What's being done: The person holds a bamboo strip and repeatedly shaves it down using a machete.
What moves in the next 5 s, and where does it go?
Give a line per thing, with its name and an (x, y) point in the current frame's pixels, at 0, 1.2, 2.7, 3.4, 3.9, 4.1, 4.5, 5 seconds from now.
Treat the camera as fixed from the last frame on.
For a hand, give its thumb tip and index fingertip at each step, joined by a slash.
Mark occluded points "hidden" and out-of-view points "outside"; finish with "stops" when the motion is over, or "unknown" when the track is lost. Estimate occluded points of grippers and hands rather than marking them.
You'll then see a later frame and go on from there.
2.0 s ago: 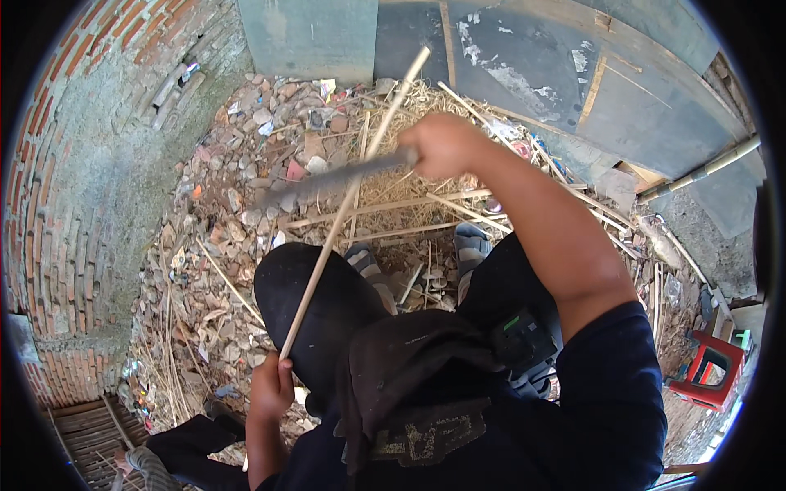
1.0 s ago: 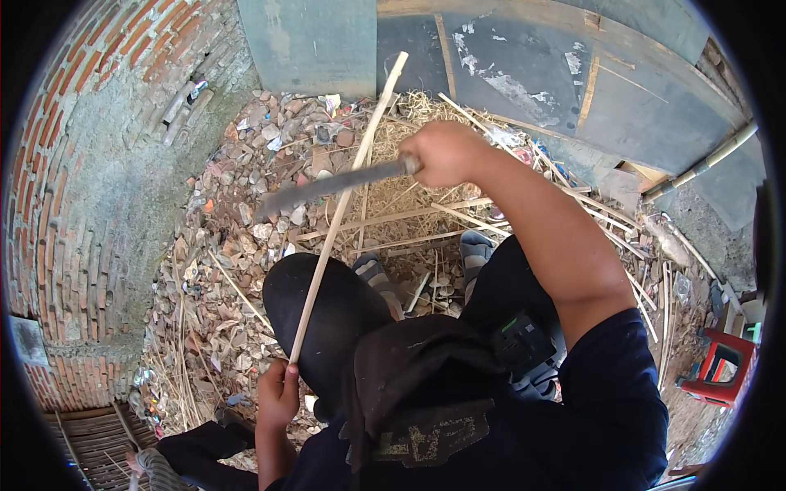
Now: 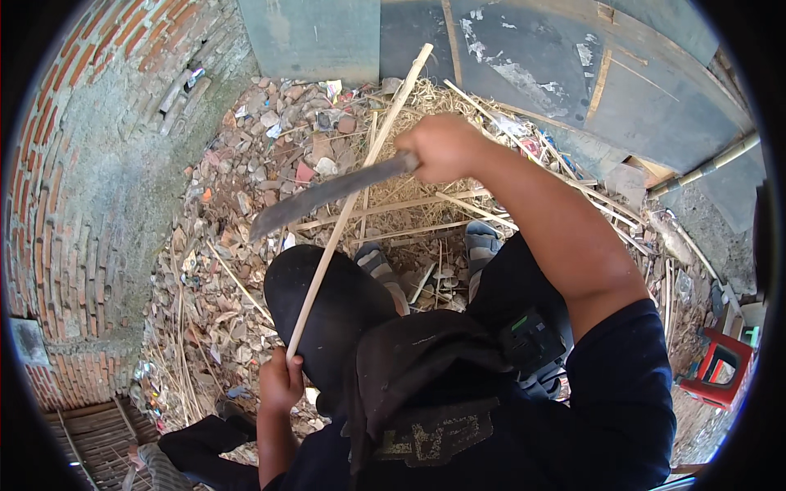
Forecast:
long thin bamboo strip: (352, 196) (341, 190) (336, 191) (343, 188) (343, 185) (342, 184) (345, 187) (346, 190)
machete with wooden handle: (336, 188) (363, 126) (307, 222) (363, 102) (376, 86) (356, 135) (373, 98) (375, 96)
right hand: (423, 157)/(422, 151) (434, 155)/(431, 151) (392, 200)/(388, 196) (423, 143)/(423, 143) (429, 139)/(427, 134) (431, 152)/(428, 145) (429, 144)/(429, 143) (433, 138)/(430, 133)

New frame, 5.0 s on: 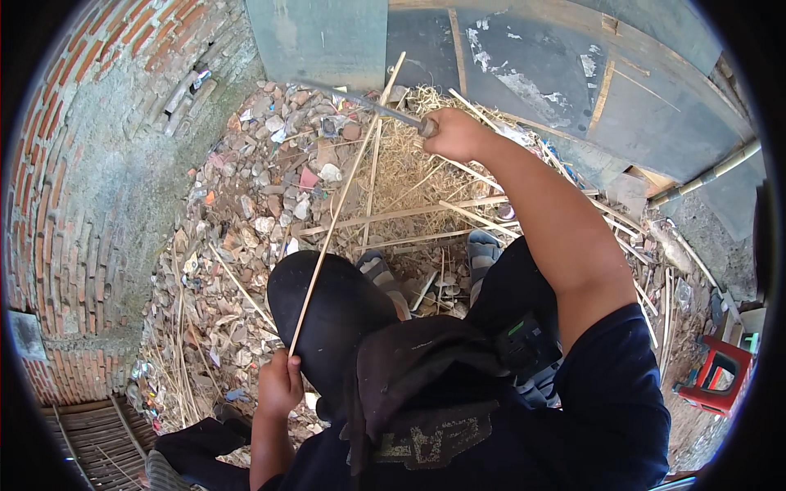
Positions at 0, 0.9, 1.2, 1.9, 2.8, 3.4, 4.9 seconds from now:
long thin bamboo strip: (341, 200) (343, 203) (339, 203) (346, 216) (340, 242) (338, 250) (349, 244)
machete with wooden handle: (370, 106) (367, 121) (326, 221) (375, 118) (402, 106) (365, 139) (346, 167)
left hand: (295, 356)/(293, 362) (295, 357)/(290, 363) (297, 359)/(291, 363) (297, 357)/(290, 361) (291, 356)/(284, 359) (289, 358)/(279, 359) (305, 371)/(301, 378)
right hand: (427, 147)/(425, 142) (433, 162)/(427, 160) (418, 192)/(413, 186) (429, 161)/(427, 156) (440, 144)/(441, 146) (437, 160)/(435, 157) (428, 173)/(426, 164)

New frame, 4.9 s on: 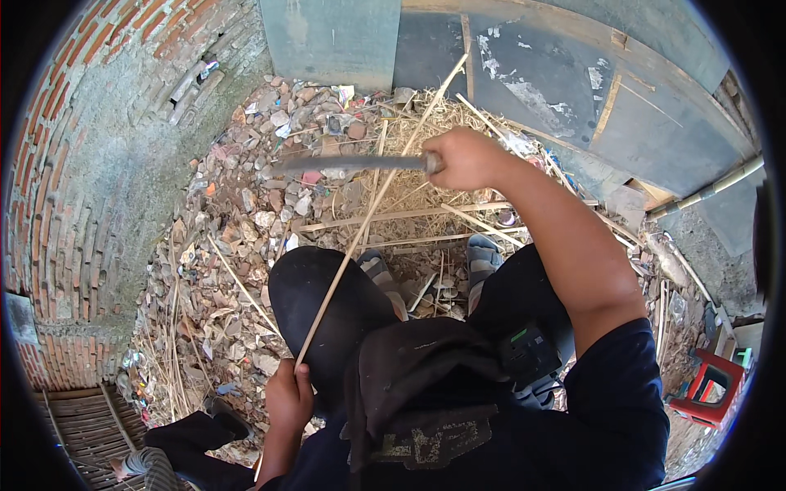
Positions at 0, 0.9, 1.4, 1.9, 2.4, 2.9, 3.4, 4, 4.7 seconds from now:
long thin bamboo strip: (356, 239) (346, 243) (347, 237) (351, 245) (353, 239) (353, 246) (345, 236) stops
machete with wooden handle: (360, 162) (343, 194) (359, 158) (388, 123) (373, 130) (371, 144) (343, 182) (362, 141) (335, 179)
right hand: (441, 174)/(439, 165) (420, 193)/(418, 188) (430, 179)/(428, 175) (451, 157)/(450, 153) (441, 166)/(442, 162) (441, 173)/(441, 168) (421, 194)/(422, 187) (431, 177)/(424, 172) (421, 184)/(421, 179)

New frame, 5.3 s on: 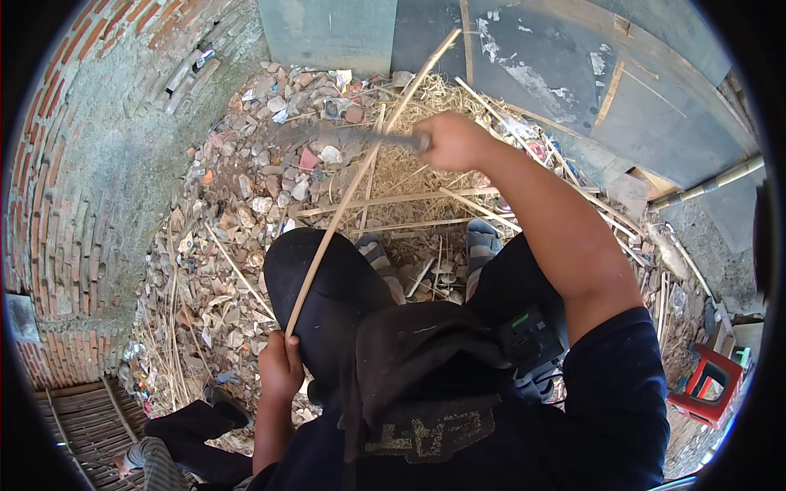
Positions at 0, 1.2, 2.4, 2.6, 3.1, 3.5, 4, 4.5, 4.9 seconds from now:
long thin bamboo strip: (339, 214) (337, 202) (334, 213) (338, 204) (342, 218) (346, 215) (349, 214) (348, 200) (342, 213)
machete with wooden handle: (356, 135) (330, 188) (320, 179) (345, 135) (361, 118) (373, 105) (399, 92) (375, 103) (368, 108)
right hand: (428, 152)/(429, 150) (418, 170)/(416, 163) (410, 167)/(410, 163) (422, 152)/(422, 148) (434, 134)/(436, 134) (444, 129)/(442, 129) (459, 116)/(461, 116) (443, 134)/(443, 133) (436, 139)/(434, 137)

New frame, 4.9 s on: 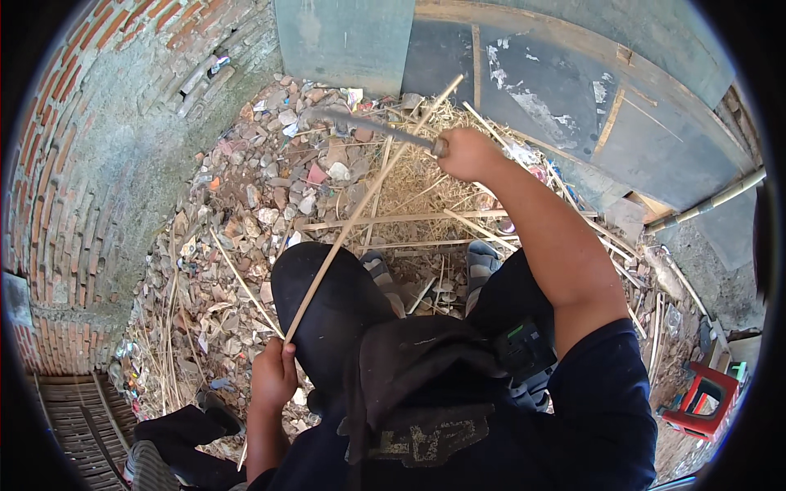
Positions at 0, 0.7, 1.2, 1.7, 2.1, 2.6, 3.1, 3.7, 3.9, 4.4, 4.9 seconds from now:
long thin bamboo strip: (348, 228) (343, 225) (347, 205) (346, 204) (355, 207) (358, 207) (353, 207) (354, 215) (349, 207) (345, 208) (340, 211)
machete with wooden handle: (377, 128) (337, 200) (363, 149) (367, 129) (355, 168) (373, 137) (392, 117) (423, 97) (370, 155) (357, 159) (405, 91)
left hand: (288, 344)/(284, 358) (291, 350)/(288, 365) (290, 345)/(289, 360) (290, 344)/(287, 359) (289, 347)/(285, 361) (287, 365)/(285, 380) (286, 370)/(285, 383) (281, 377)/(281, 388) (281, 377)/(281, 390) (277, 374)/(277, 388) (270, 371)/(277, 386)
right hand: (441, 161)/(438, 159) (420, 189)/(418, 182) (431, 173)/(429, 169) (433, 158)/(434, 157) (434, 167)/(431, 165) (448, 163)/(443, 159) (460, 154)/(456, 149) (473, 136)/(470, 132) (452, 157)/(449, 151) (440, 152)/(440, 151) (462, 131)/(467, 124)

